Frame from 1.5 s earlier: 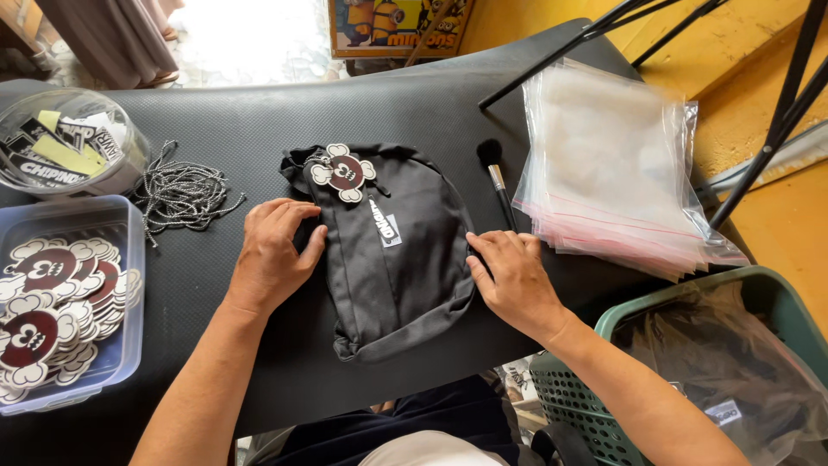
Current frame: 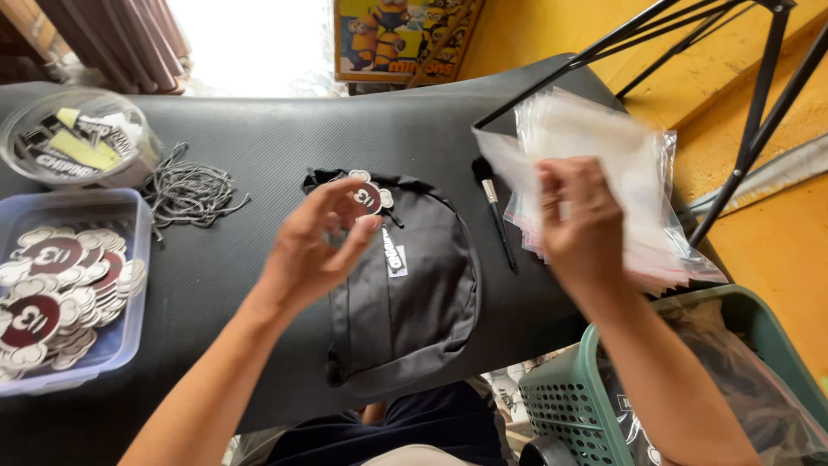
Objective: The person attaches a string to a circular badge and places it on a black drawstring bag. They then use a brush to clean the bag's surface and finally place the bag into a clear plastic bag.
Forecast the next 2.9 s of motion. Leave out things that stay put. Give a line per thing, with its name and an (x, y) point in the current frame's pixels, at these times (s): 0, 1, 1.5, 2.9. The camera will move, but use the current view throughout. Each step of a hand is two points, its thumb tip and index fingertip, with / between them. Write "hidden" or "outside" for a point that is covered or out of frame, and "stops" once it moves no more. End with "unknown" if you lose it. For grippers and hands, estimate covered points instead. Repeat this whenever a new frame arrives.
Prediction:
clear plastic bag: (576, 181) (358, 132) (392, 75) (359, 131)
left hand: (373, 221)/(368, 180) (310, 161)/(314, 140) (278, 107)/(273, 77) (303, 173)/(293, 139)
right hand: (548, 176)/(541, 165) (439, 141)/(432, 126) (455, 112)/(462, 55) (421, 166)/(437, 155)

